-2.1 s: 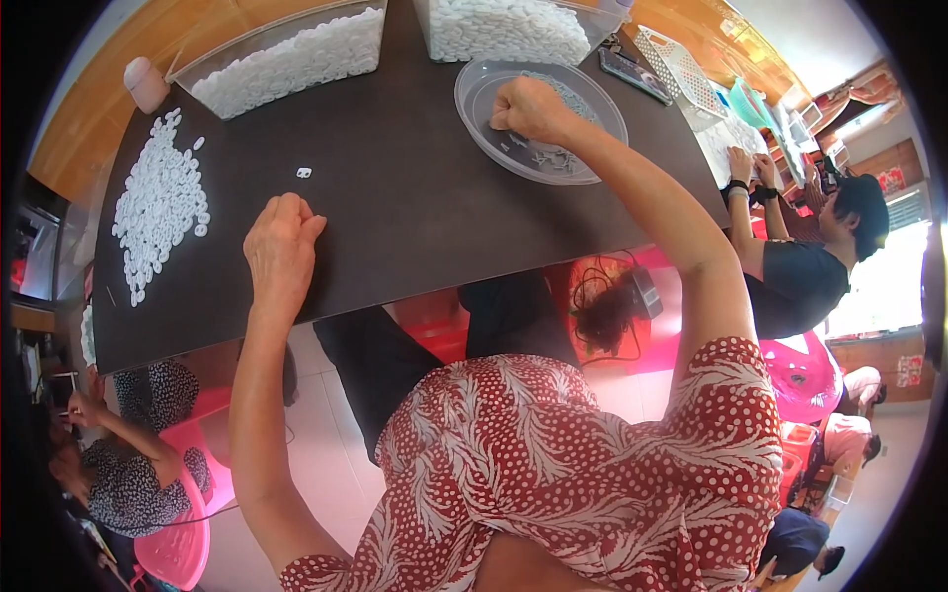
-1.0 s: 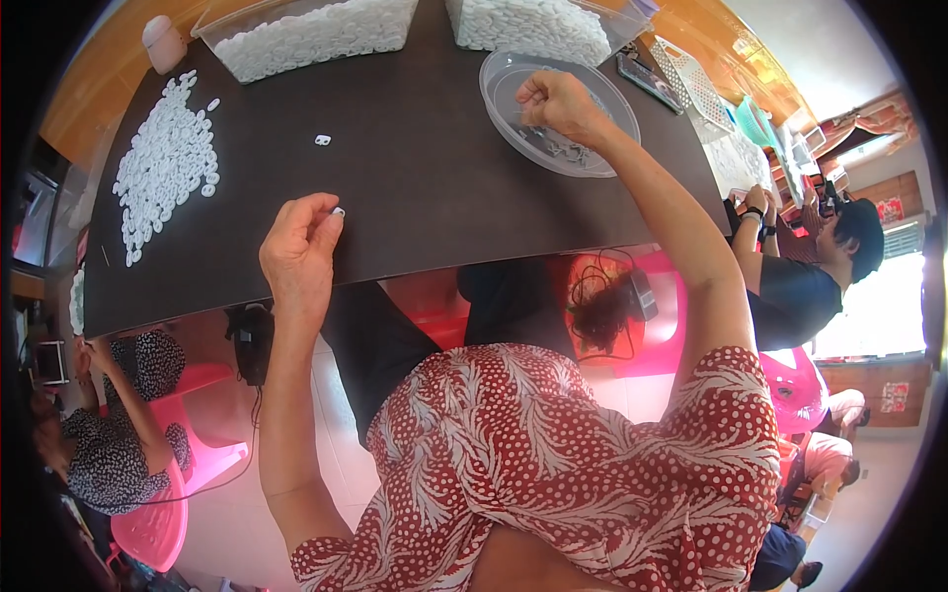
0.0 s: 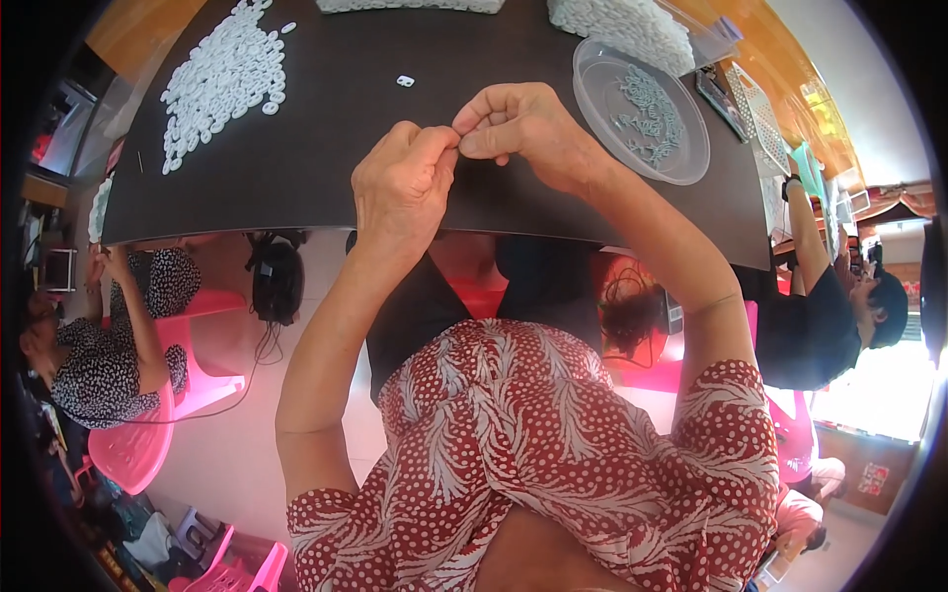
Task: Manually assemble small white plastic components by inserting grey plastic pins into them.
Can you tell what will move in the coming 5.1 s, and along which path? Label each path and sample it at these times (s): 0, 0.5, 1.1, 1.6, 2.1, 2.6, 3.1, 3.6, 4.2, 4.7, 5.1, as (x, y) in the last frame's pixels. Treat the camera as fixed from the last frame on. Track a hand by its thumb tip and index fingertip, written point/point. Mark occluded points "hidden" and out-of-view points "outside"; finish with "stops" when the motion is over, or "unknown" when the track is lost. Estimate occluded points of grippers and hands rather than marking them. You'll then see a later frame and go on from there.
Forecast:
small white plastic insert: hidden hidden (410, 151) (412, 158) (407, 171) (413, 178) (432, 184) (413, 184) (408, 195) (402, 200) (401, 201)
small grey pin: (507, 120) (434, 150) (422, 144) (413, 139) hidden hidden hidden (425, 185) (420, 195) (415, 201) (413, 203)
left hand: (448, 150)/(452, 140) (424, 154)/(423, 146) (403, 146)/(398, 144) (405, 138)/(409, 150) (401, 155)/(403, 161) (402, 162)/(406, 166) (418, 166)/(421, 168) (406, 182)/(413, 173) (407, 196)/(409, 191) (403, 201)/(406, 197) (401, 201)/(405, 198)
right hand: (469, 146)/(463, 133) (440, 150)/(433, 128) (421, 135)/(413, 117) (422, 128)/(415, 106) (432, 84)/(428, 68) (423, 155)/(415, 143) (438, 163)/(437, 158) (442, 180)/(437, 179) (437, 192)/(434, 193) (432, 200)/(430, 201) (430, 198)/(427, 201)

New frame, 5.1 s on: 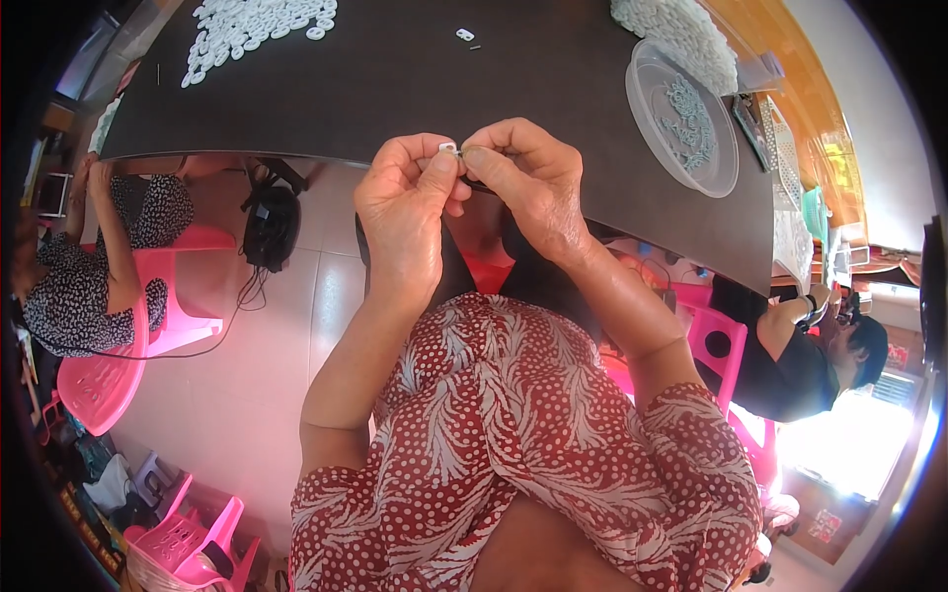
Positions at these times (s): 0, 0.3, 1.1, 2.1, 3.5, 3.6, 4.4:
small white plastic insert: (447, 149) (446, 153) (428, 153) (364, 129) (425, 117) (426, 118) (446, 146)
white oval two-hole housing: (315, 34) (315, 34) (315, 34) (353, 63) (460, 122) (462, 127) (475, 129)
small grey pin: (459, 154) hidden hidden (376, 124) (439, 114) (439, 116) (459, 141)
left hand: (448, 150)/(451, 147) (447, 154)/(449, 152) (426, 158)/(432, 145) (362, 130)/(365, 118) (421, 121)/(427, 109) (422, 122)/(427, 111) (445, 147)/(445, 135)
right hand: (478, 153)/(473, 156) (470, 156)/(469, 163) (444, 152)/(451, 158) (381, 62)/(362, 60) (465, 130)/(454, 115) (467, 129)/(458, 115) (483, 131)/(473, 115)

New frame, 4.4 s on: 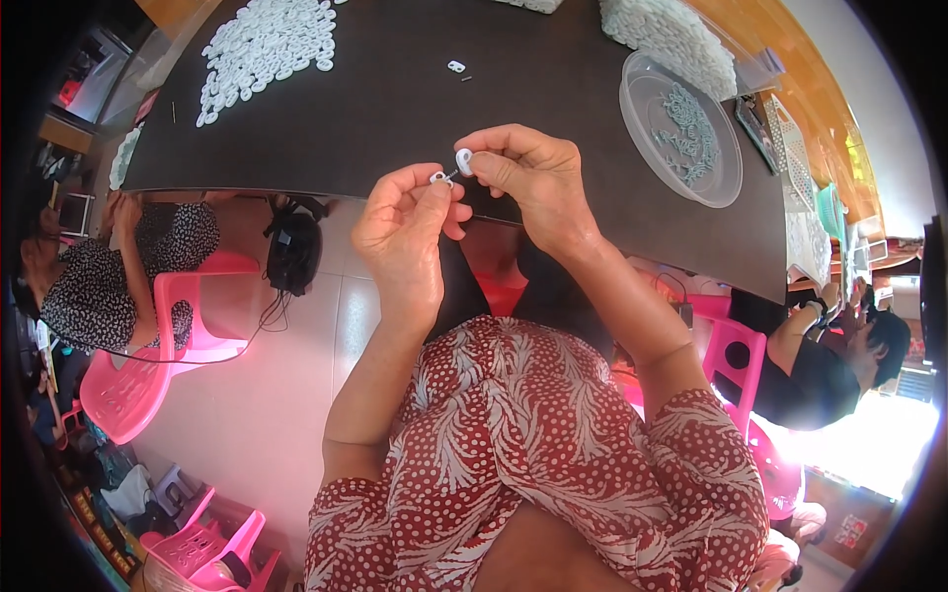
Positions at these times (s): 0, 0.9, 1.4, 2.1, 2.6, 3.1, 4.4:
small white plastic insert: (440, 179) (437, 183) (443, 186) (447, 194) (446, 200) (441, 206) (431, 221)
white oval two-hole housing: (465, 161) (448, 170) (444, 177) (443, 187) (445, 192) (437, 197) (425, 213)
left hand: (438, 180)/(438, 168) (439, 188)/(439, 174) (446, 187)/(443, 170) (430, 186)/(434, 168) (428, 191)/(434, 178) (421, 205)/(423, 177) (409, 224)/(413, 201)
right hand: (474, 162)/(464, 147) (466, 167)/(458, 163) (469, 178)/(458, 168) (460, 201)/(450, 171) (454, 212)/(454, 180) (450, 218)/(447, 187) (427, 234)/(438, 198)

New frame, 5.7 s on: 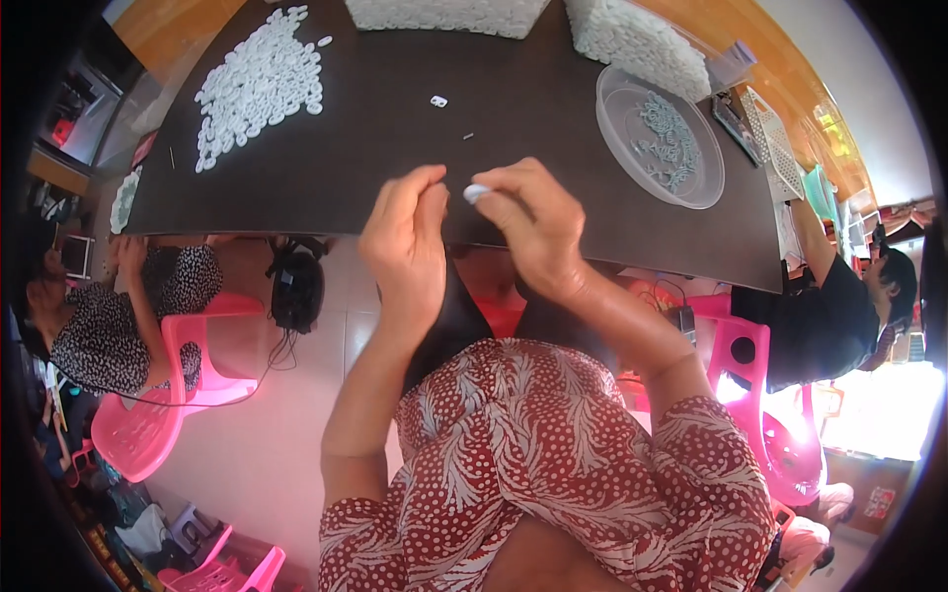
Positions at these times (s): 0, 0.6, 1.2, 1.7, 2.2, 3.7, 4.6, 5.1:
small white plastic insert: (474, 197) (680, 26) hidden hidden hidden hidden hidden hidden
white oval two-hole housing: (477, 192) (681, 23) hidden hidden hidden hidden hidden hidden
small grey pin: (468, 135) hidden hidden (497, 167) (528, 175) (445, 204) (435, 213) (430, 217)
small white plastic insert: (438, 101) (438, 101) (438, 101) (438, 101) hidden (434, 202) (432, 216) (423, 214)
left hand: (439, 187)/(440, 172) (468, 155)/(474, 147) (484, 156)/(482, 135) (497, 153)/(487, 126) (427, 105)/(433, 99) (435, 198)/(440, 199) (431, 217)/(437, 217) (423, 218)/(430, 215)
right hand: (485, 199)/(485, 185) (685, 26)/(684, 18) (540, 115)/(536, 99) (505, 169)/(508, 161) (536, 178)/(540, 176) (462, 197)/(458, 195) (453, 212)/(450, 215) (445, 213)/(440, 218)

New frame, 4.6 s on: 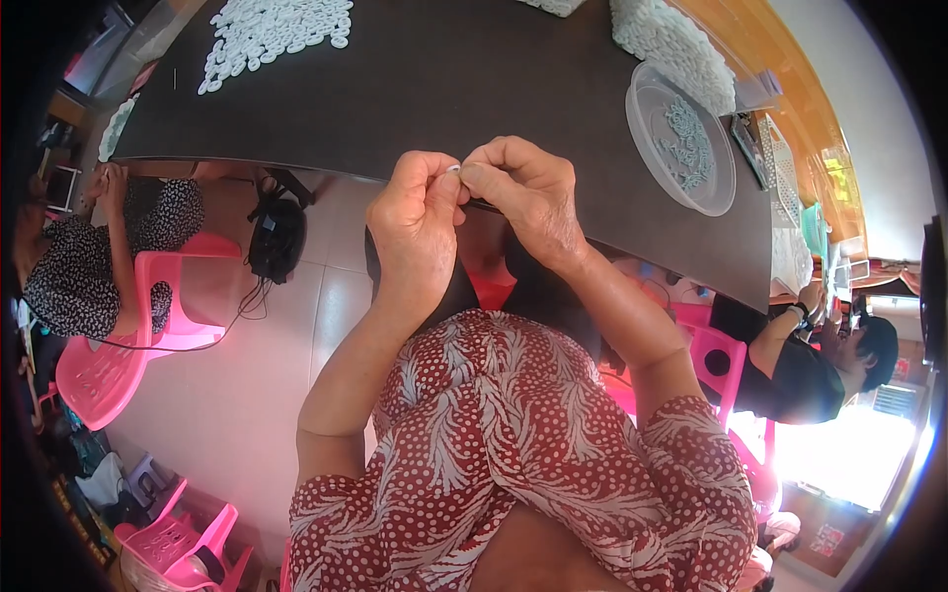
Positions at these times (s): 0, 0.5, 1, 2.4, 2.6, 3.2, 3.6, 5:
small grey pin: (459, 165) (452, 170) hidden hidden (418, 164) (362, 155) (381, 145) (439, 156)
small white plastic insert: (453, 169) (443, 165) (449, 174) (432, 172) (406, 161) (348, 162) (368, 149) (433, 163)
white oval two-hole housing: (339, 41) (339, 41) (339, 41) (339, 41) (339, 41) (372, 68) (394, 86) (444, 146)
left hand: (451, 171)/(458, 171) (442, 170)/(450, 168) (448, 178)/(453, 178) (432, 175)/(439, 175) (407, 164)/(416, 161) (347, 162)/(354, 159) (367, 151)/(370, 145) (437, 161)/(434, 152)
right hand: (475, 169)/(470, 171) (466, 168)/(458, 173) (468, 170)/(464, 176) (451, 167)/(452, 176) (434, 144)/(433, 155) (341, 43)/(360, 40) (400, 82)/(400, 80) (458, 145)/(451, 138)

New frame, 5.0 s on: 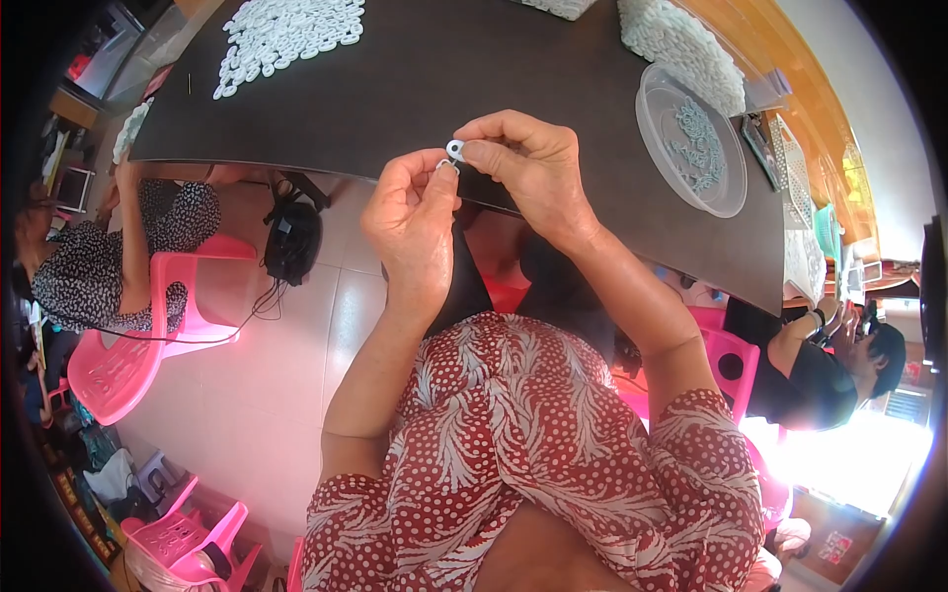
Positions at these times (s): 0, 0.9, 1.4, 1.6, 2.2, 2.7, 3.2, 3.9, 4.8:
small white plastic insert: (446, 166) (455, 171) (460, 176) (463, 180) (457, 181) (452, 190) (448, 194) (455, 202) (466, 203)
white oval two-hole housing: (456, 149) (460, 161) (461, 162) (466, 168) (459, 171) (452, 181) (449, 184) (457, 193) (472, 193)
left hand: (449, 164)/(447, 155) (461, 170)/(453, 147) (447, 164)/(451, 149) (449, 171)/(453, 154) (441, 180)/(442, 160) (431, 189)/(435, 173) (425, 193)/(433, 167) (431, 209)/(441, 191) (436, 208)/(449, 188)
right hand: (470, 148)/(463, 142) (476, 159)/(468, 156) (468, 185)/(467, 158) (472, 188)/(470, 161) (469, 187)/(467, 158) (461, 193)/(462, 165) (452, 204)/(461, 175) (458, 199)/(467, 179) (461, 205)/(482, 174)

